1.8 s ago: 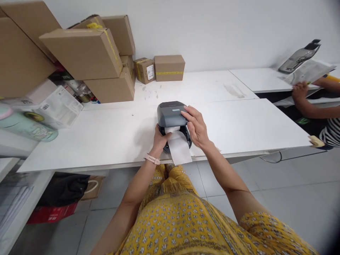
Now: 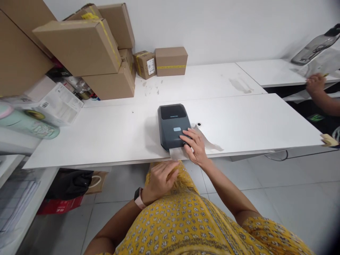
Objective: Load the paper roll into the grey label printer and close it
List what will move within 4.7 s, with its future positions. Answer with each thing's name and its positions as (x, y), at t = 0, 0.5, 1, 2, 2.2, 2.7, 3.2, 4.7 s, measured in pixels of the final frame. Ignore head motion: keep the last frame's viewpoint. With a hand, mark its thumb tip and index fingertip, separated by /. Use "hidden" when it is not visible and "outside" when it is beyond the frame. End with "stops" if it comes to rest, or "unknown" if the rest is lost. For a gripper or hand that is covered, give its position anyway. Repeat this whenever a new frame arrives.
grey label printer: (174, 127) (174, 126) (175, 127) (173, 125) (173, 125) (175, 126) (176, 125) (172, 110)
left hand: (175, 170)/(182, 162) (171, 136)/(159, 127) (174, 155)/(162, 143) (165, 155)/(166, 157) (159, 149)/(157, 142) (165, 147)/(159, 135) (159, 143)/(158, 128) (164, 129)/(156, 116)
right hand: (186, 145)/(178, 137) (187, 148)/(179, 140) (186, 148)/(178, 140) (174, 138)/(174, 133) (172, 134)/(174, 136) (192, 141)/(191, 130) (197, 135)/(193, 121) (181, 128)/(166, 106)

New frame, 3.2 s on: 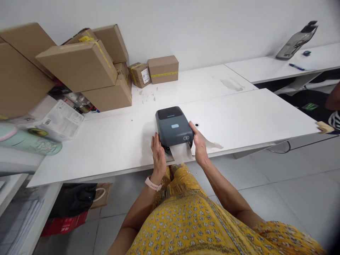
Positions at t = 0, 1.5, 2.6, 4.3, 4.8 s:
grey label printer: (174, 128) (169, 115) stops
wide white paper roll: hidden (175, 122) (187, 117) stops
small white paper roll: (196, 126) (196, 126) (196, 126) (176, 131) (175, 133)
left hand: (160, 146)/(157, 133) (163, 134)/(155, 121) (163, 134)/(155, 122) unknown
right hand: (195, 135)/(189, 123) (179, 130)/(163, 111) (198, 119)/(196, 113) (168, 133)/(167, 132) (169, 132)/(166, 130)

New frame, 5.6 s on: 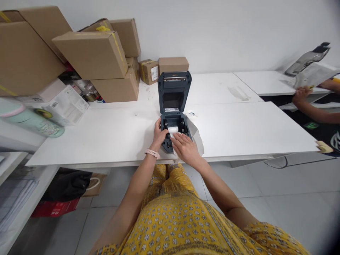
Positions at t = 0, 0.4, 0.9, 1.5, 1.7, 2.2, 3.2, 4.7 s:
grey label printer: (174, 114) (174, 114) (174, 114) (174, 114) (174, 114) (174, 114) (176, 130) (175, 128)
left hand: (167, 131)/(162, 118) (167, 131)/(162, 118) (169, 130)/(162, 118) (169, 130)/(161, 118) (170, 129)/(162, 117) (176, 144)/(163, 131) (170, 144)/(158, 134) (186, 150)/(182, 161)
right hand: (173, 144)/(170, 139) (171, 152)/(169, 144) (171, 153)/(169, 145) (171, 153)/(169, 147) (171, 154)/(169, 147) (198, 107)/(197, 93) (188, 146)/(178, 138) (180, 139)/(176, 135)

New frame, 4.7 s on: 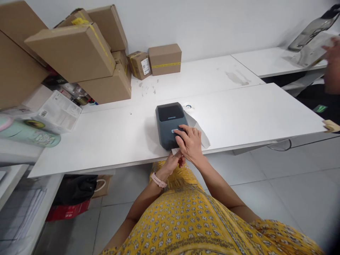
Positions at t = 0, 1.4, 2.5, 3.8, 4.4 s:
grey label printer: (172, 125) (169, 111) stops
wide white paper roll: (189, 112) (189, 112) (189, 112) hidden (169, 122)
small white paper roll: (172, 128) (172, 128) (216, 116) hidden (202, 117)
left hand: (185, 147)/(182, 158) (169, 127)/(159, 113) (165, 128)/(157, 113) stops
right hand: (177, 136)/(174, 132) (175, 95)/(176, 81) (214, 119)/(216, 112) unknown

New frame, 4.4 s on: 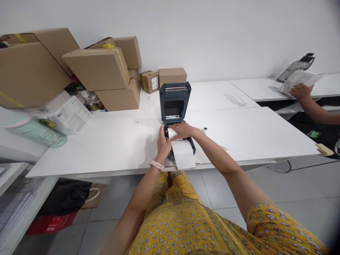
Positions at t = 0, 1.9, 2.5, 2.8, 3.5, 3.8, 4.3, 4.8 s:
grey label printer: (175, 122) (177, 136) stops
left hand: (168, 139)/(164, 123) (183, 159)/(164, 146) (189, 140)/(180, 116) (196, 147)/(197, 124) (178, 170)/(177, 174) (186, 165)/(184, 164) (177, 166)/(174, 164) (173, 155)/(164, 144)
right hand: (171, 139)/(168, 127) (189, 151)/(181, 142) (189, 155)/(183, 145) (188, 155)/(181, 147) (196, 151)/(185, 145) (196, 150)/(185, 145) (180, 147)/(179, 141) (179, 151)/(179, 142)

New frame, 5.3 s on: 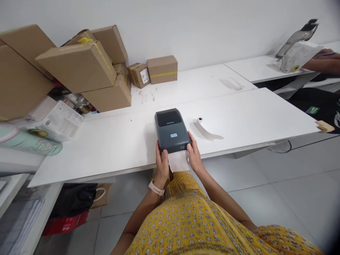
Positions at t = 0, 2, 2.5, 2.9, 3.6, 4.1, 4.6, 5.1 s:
grey label printer: (172, 130) (167, 115) stops
wide white paper roll: hidden (169, 129) (171, 128) (213, 98) (189, 114) stops
small white paper roll: (199, 122) (199, 122) (199, 122) (199, 122) (199, 122) (203, 121) (169, 130) (169, 133)
left hand: (164, 149)/(157, 140) (154, 123)/(149, 117) (158, 124)/(156, 119) stops
right hand: (188, 144)/(189, 132) (169, 133)/(163, 122) (172, 134)/(159, 121) (210, 104)/(210, 84) (190, 115)/(189, 105) (200, 123)/(198, 118) (170, 130)/(165, 127) (167, 132)/(167, 132)

